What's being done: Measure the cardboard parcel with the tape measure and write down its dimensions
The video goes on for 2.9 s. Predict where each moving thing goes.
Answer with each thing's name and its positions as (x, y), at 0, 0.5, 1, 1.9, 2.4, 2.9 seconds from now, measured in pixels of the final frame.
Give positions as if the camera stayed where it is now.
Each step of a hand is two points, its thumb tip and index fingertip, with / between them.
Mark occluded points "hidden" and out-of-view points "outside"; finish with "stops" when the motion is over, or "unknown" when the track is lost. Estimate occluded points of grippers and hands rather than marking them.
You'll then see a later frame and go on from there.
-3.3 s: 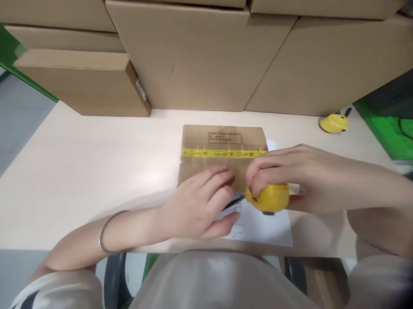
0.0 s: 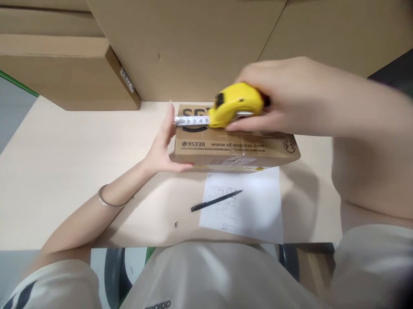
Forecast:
cardboard parcel with yellow tape: (234, 142) (225, 155) (221, 151) stops
yellow tape measure: (237, 104) (230, 116) (219, 137) stops
black pen: (216, 201) (216, 201) (216, 201) (253, 233) (246, 213) (292, 213)
left hand: (192, 171)/(171, 105) (181, 116)/(198, 127) (181, 120)/(195, 128) (181, 119)/(195, 127) (177, 119)/(198, 127) (180, 121)/(194, 127)
right hand: (233, 126)/(240, 107) (223, 116)/(213, 102) (237, 209)/(241, 206) (234, 201)/(234, 204) (210, 203)/(216, 204) (237, 210)/(247, 216)

